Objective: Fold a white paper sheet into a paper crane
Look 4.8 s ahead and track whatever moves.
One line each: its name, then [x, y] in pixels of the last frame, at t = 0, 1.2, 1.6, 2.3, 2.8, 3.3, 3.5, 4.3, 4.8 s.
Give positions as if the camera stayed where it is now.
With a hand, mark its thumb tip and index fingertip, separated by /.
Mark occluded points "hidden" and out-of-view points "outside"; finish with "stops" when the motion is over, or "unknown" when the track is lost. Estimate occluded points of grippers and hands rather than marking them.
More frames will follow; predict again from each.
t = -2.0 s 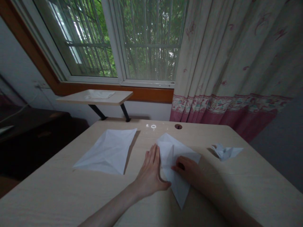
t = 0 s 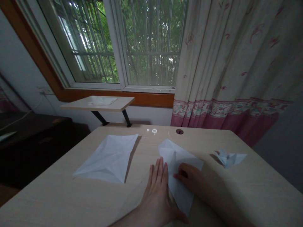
white square origami paper sheet: [179, 169] [178, 169] [178, 170] [178, 168] [176, 169] [174, 167] [174, 167] [171, 165] [172, 164]
left hand: [183, 224]/[168, 162] [163, 181]/[162, 153] [164, 182]/[166, 155] [163, 176]/[171, 160] [167, 186]/[177, 182] [173, 191]/[175, 186] [174, 189]/[177, 184] [176, 192]/[171, 168] [175, 206]/[175, 170]
right hand: [178, 175]/[181, 178] [178, 175]/[182, 179] [179, 175]/[182, 179] [184, 166]/[180, 166] [185, 169]/[178, 161] [186, 170]/[178, 162] [185, 170]/[178, 161] [182, 171]/[179, 162] [186, 170]/[180, 164]

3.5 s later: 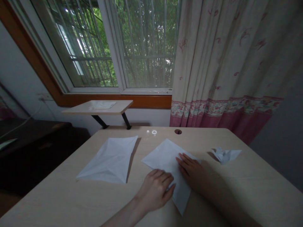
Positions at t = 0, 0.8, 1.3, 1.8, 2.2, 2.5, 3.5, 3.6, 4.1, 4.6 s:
white square origami paper sheet: [173, 166] [170, 164] [171, 163] [171, 161] [171, 159] [171, 157] [171, 154] stops
left hand: [174, 186]/[176, 182] [175, 189]/[170, 167] [175, 203]/[174, 169] [176, 194]/[180, 187] [170, 185]/[175, 183] [163, 179]/[168, 170] [160, 173]/[164, 172] [160, 173]/[164, 171] [164, 171]/[165, 173] [168, 175]/[171, 178]
right hand: [184, 168]/[177, 160] [181, 169]/[178, 160] [185, 168]/[179, 163] [183, 169]/[177, 162] [182, 171]/[176, 164] [181, 175]/[175, 165] [188, 158]/[189, 162] [189, 156]/[190, 161] [188, 158]/[190, 151] [185, 165]/[182, 162]

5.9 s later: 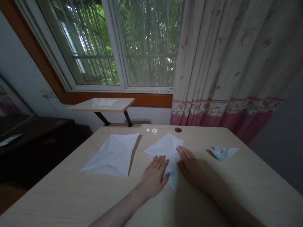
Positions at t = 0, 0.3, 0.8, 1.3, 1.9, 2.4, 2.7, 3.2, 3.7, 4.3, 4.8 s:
left hand: [169, 175]/[170, 162] [169, 175]/[172, 162] [169, 176]/[172, 164] [171, 178]/[176, 166] stops
right hand: [182, 161]/[178, 149] [181, 163]/[176, 150] [182, 165]/[176, 151] [183, 167]/[177, 151] [186, 162]/[180, 153] [185, 162]/[184, 164] [184, 162]/[184, 165] [185, 161]/[185, 164] [185, 163]/[185, 167] [183, 168]/[186, 173] [185, 176]/[187, 179]

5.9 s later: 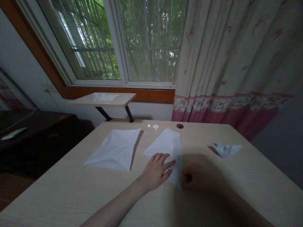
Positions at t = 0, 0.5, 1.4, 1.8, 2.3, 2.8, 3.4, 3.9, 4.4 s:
left hand: [171, 171]/[177, 162] [172, 171]/[177, 162] [171, 171]/[177, 162] [168, 171]/[177, 163] [168, 171]/[177, 164] [168, 171]/[177, 164] [168, 172]/[177, 166] [170, 172]/[175, 170] [178, 191]/[179, 171]
right hand: [187, 186]/[189, 187] [187, 188]/[188, 190] [183, 179]/[189, 181] [187, 157]/[190, 162] [186, 159]/[188, 163] [185, 162]/[188, 164] [184, 158]/[179, 152] [181, 158]/[175, 153] [184, 155]/[182, 157]

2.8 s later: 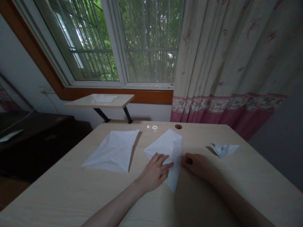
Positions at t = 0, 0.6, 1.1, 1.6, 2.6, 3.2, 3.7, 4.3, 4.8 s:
left hand: [166, 172]/[175, 165] [167, 173]/[175, 167] [168, 173]/[173, 170] [176, 192]/[177, 171] [168, 164]/[167, 163] [163, 158]/[160, 162] [158, 153]/[158, 158] [156, 152]/[152, 146] [158, 155]/[159, 149]
right hand: [183, 163]/[186, 165] [183, 159]/[177, 153] [180, 158]/[173, 153] [182, 156]/[180, 157] [184, 157]/[182, 159] [184, 156]/[183, 158] [182, 156]/[185, 161] [181, 159]/[183, 164] [176, 166]/[178, 173]

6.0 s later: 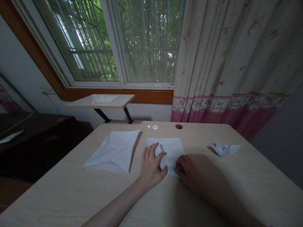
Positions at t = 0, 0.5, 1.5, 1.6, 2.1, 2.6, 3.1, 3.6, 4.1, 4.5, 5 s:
white square origami paper sheet: [168, 154] [168, 154] [171, 155] [172, 156] [176, 161] [178, 162] [179, 160] [179, 159] [179, 160] [179, 160] [180, 157]
left hand: [164, 166]/[166, 154] [164, 167]/[166, 154] [162, 162]/[166, 148] [163, 164]/[167, 149] [166, 168]/[171, 152] [169, 175]/[172, 153] [168, 171]/[171, 152] [164, 165]/[167, 151] [169, 173]/[167, 148] [170, 178]/[166, 148] [169, 173]/[165, 147]
right hand: [177, 168]/[177, 169] [180, 169]/[175, 165] [179, 173]/[171, 167] [179, 174]/[172, 168] [179, 171]/[177, 174] [177, 165]/[179, 171] [180, 164]/[180, 169] [180, 165]/[180, 168] [180, 164]/[180, 168] stops

